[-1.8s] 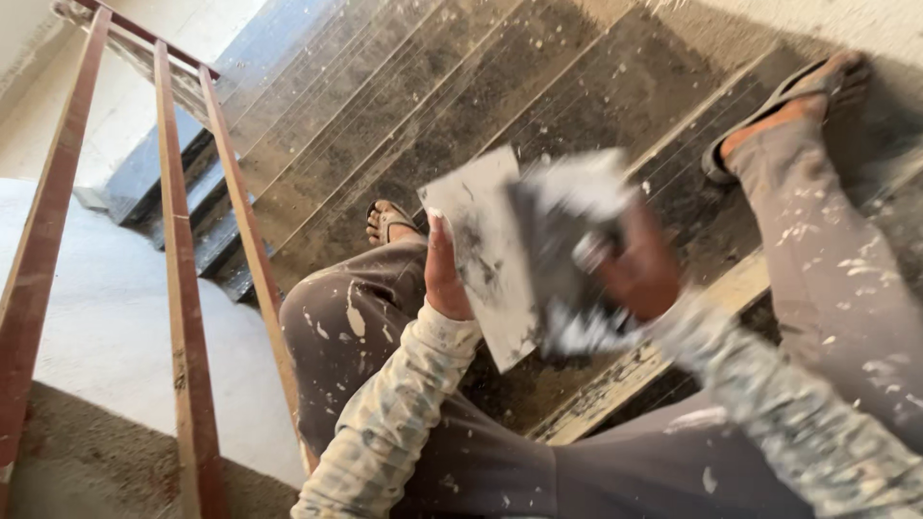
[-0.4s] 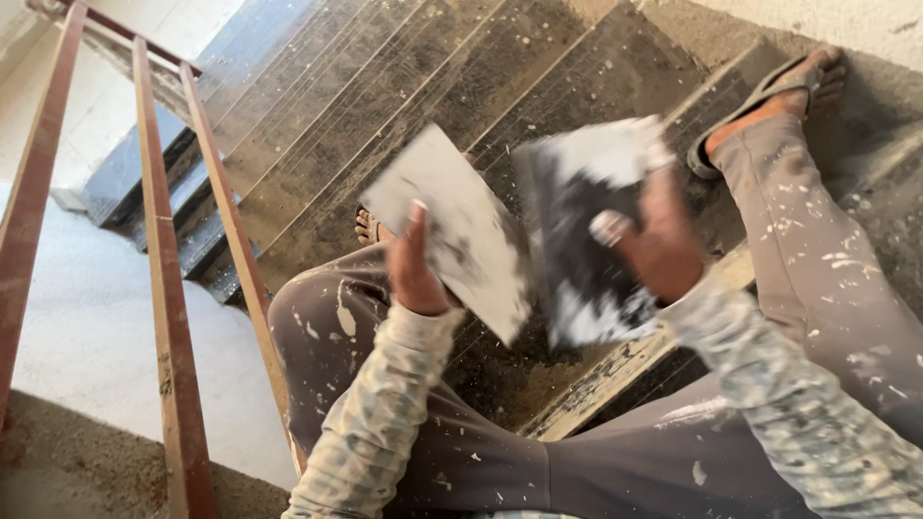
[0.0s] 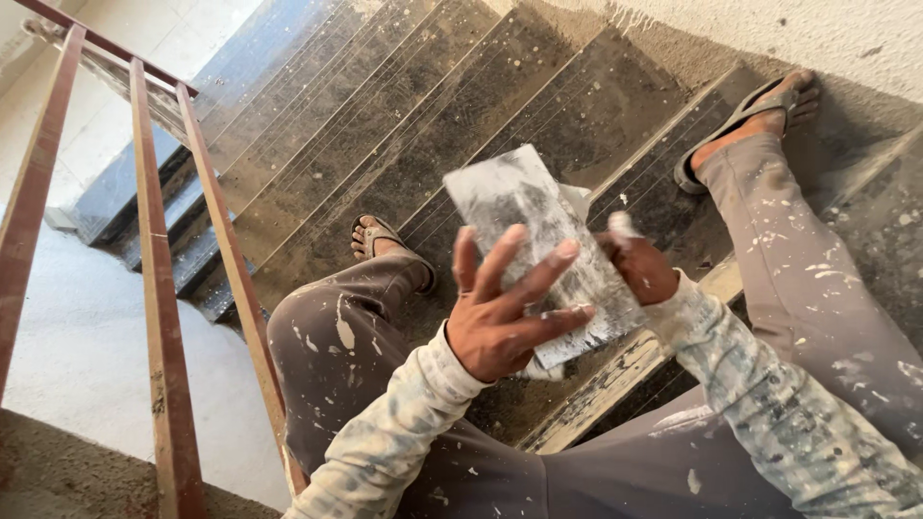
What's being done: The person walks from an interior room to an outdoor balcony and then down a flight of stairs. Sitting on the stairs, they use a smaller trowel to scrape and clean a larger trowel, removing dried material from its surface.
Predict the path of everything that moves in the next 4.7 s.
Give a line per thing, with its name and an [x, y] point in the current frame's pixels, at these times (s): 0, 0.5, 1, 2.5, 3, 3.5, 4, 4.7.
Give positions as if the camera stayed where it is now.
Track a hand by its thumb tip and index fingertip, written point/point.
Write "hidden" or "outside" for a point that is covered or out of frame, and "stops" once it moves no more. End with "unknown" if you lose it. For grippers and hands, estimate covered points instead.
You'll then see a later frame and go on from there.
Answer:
dark steel putty blade with white patches: [565, 288] [531, 301] [502, 247] [440, 236] [445, 223] [448, 221] [441, 206] [458, 231]
light gray putty-coated blade: [541, 252] [524, 228] [521, 239] [454, 200] [464, 185] [455, 206] [427, 217] [474, 194]
left hand: [555, 291]/[592, 306] [514, 275]/[533, 246] [477, 252]/[493, 244] [418, 221]/[441, 181] [426, 203]/[438, 167] [419, 210]/[447, 178] [410, 209]/[444, 191] [442, 197]/[462, 203]
right hand: [607, 230]/[571, 234] [582, 256]/[564, 261] [589, 255]/[576, 246] [463, 234]/[464, 230] [463, 204]/[463, 199] [458, 218]/[462, 212] [451, 230]/[453, 215] [465, 232]/[472, 223]

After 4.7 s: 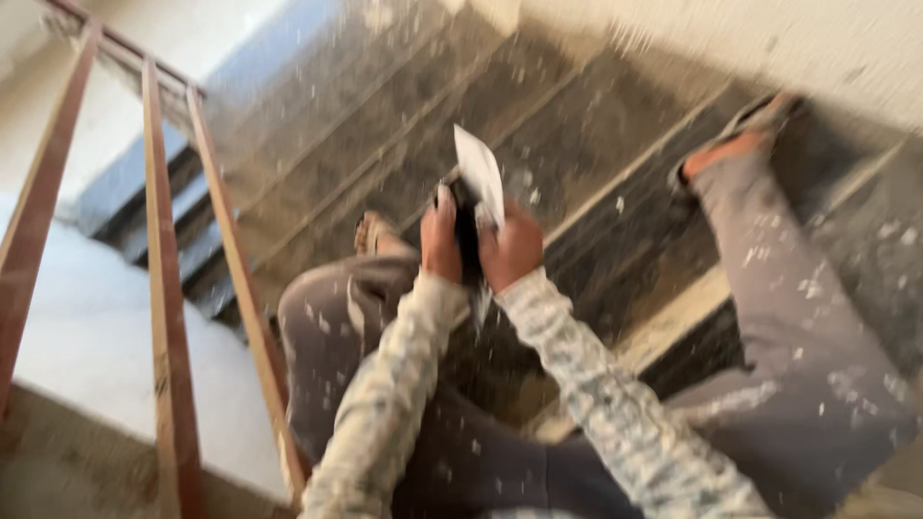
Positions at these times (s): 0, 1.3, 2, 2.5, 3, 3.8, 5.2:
dark steel putty blade with white patches: [464, 231] [500, 261] [488, 239] [456, 231] [458, 228] [457, 229] [470, 246]
light gray putty-coated blade: [482, 195] [585, 206] [470, 271] [472, 209] [482, 195] [472, 195] [481, 216]
left hand: [451, 197]/[468, 204] [473, 199]/[476, 220] [428, 208]/[500, 190] [431, 221]/[476, 198] [441, 206]/[464, 187] [443, 208]/[475, 211] [452, 224]/[469, 172]
right hand: [472, 230]/[478, 223] [567, 211]/[556, 223] [494, 287]/[480, 255] [480, 243]/[480, 223] [477, 220]/[475, 221] [477, 226]/[474, 218] [487, 245]/[485, 216]

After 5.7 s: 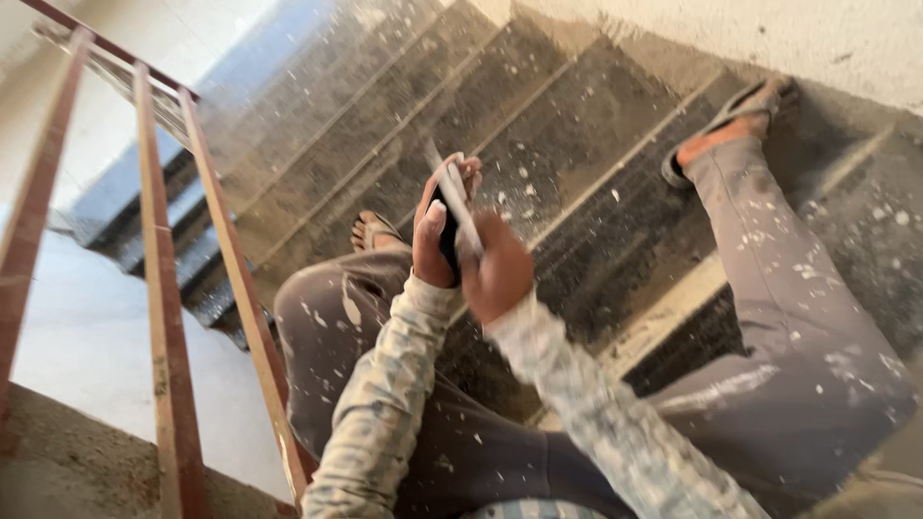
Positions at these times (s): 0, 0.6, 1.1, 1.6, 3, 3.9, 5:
dark steel putty blade with white patches: [447, 228] [448, 205] [448, 224] [460, 230] [462, 243] [481, 180] [460, 169]
light gray putty-coated blade: [457, 209] [437, 217] [445, 220] [472, 202] [537, 261] [537, 243] [505, 272]
left hand: [437, 211]/[458, 161] [420, 203]/[455, 165] [408, 195]/[461, 169] [434, 199]/[467, 167] [401, 204]/[467, 207] [442, 227]/[482, 211] [435, 222]/[497, 195]
right hand: [465, 234]/[471, 222] [458, 224]/[457, 204] [463, 232]/[465, 207] [479, 223]/[480, 211] [578, 277]/[566, 238] [561, 235]/[578, 175] [530, 242]/[550, 178]

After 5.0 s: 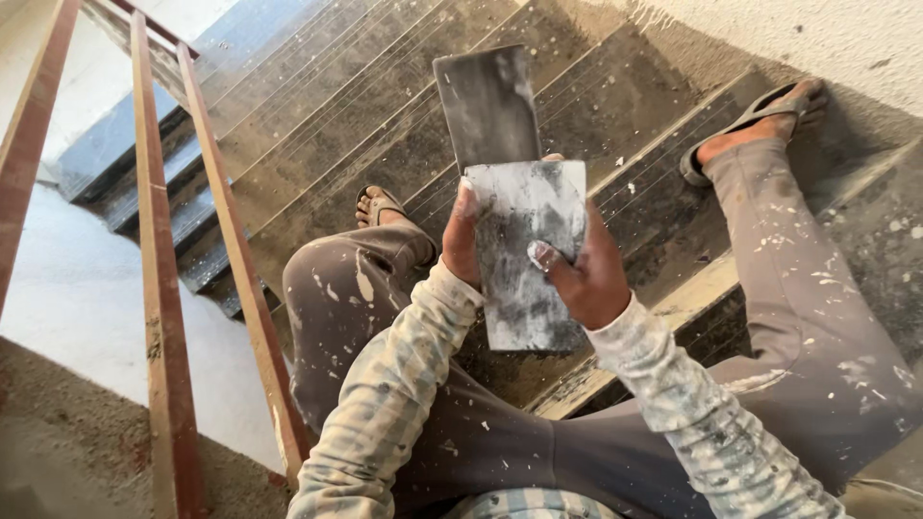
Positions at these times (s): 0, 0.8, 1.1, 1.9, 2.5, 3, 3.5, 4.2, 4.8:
dark steel putty blade with white patches: [492, 141] [530, 190] [526, 197] [524, 216] [510, 210] [503, 175] [517, 145] [545, 88] [582, 20]
light gray putty-coated blade: [531, 255] [627, 226] [625, 225] [610, 224] [598, 239] [578, 248] [581, 240] [606, 227] [636, 150]
left hand: [461, 197]/[527, 173] [511, 189]/[518, 174] [513, 184]/[521, 169] [503, 202]/[518, 186] [470, 177]/[502, 158] [467, 170]/[522, 129] [483, 151]/[548, 114] [512, 117]/[577, 72] [535, 48]/outside
right hand: [561, 226]/[589, 158] [654, 211]/[653, 173] [648, 212]/[636, 194] [616, 222]/[649, 173] [602, 229]/[625, 180] [585, 242]/[622, 168] [595, 220]/[596, 184] [639, 216]/[652, 151] [684, 211]/[653, 165]

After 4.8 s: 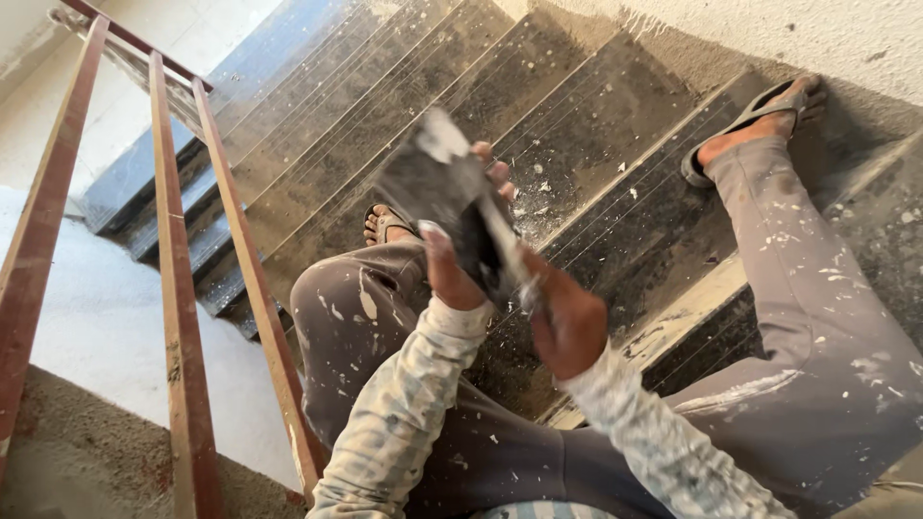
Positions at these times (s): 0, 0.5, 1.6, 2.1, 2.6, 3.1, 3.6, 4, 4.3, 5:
dark steel putty blade with white patches: [450, 202] [474, 165] [637, 9] outside outside outside hidden outside hidden hidden
light gray putty-coated blade: [508, 252] [563, 228] [653, 91] outside outside hidden outside hidden hidden hidden
left hand: [418, 229]/[466, 155] [442, 182]/[498, 115] outside outside outside unknown
right hand: [536, 290]/[521, 260] [578, 256]/[565, 215] [699, 106]/[668, 40] outside outside unknown

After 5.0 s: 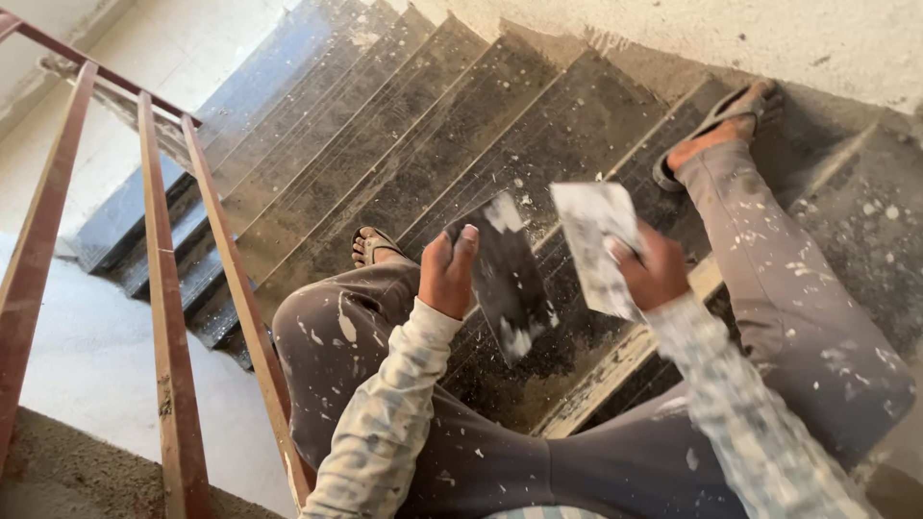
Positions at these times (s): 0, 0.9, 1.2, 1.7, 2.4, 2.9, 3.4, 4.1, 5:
dark steel putty blade with white patches: [502, 277] [502, 285] [491, 296] [449, 226] [447, 257] [445, 254] [431, 232] [427, 226] [441, 231]
light gray putty-coated blade: [600, 249] [610, 266] [584, 304] [578, 258] [496, 244] [492, 230] [497, 239] [489, 253] [551, 238]
left hand: [473, 225]/[476, 243] [443, 214]/[448, 247] [431, 222]/[452, 223] [396, 216]/[407, 236] [485, 260]/[490, 237] [478, 250]/[478, 238] [467, 250]/[463, 231] [468, 248]/[474, 245] [472, 263]/[475, 255]
right hand: [606, 244]/[601, 231] [615, 244]/[610, 239] [582, 274]/[572, 269] [608, 261]/[609, 249] [545, 269]/[536, 244] [527, 264]/[514, 240] [534, 255]/[516, 233] [524, 267]/[504, 242] [557, 242]/[558, 226]

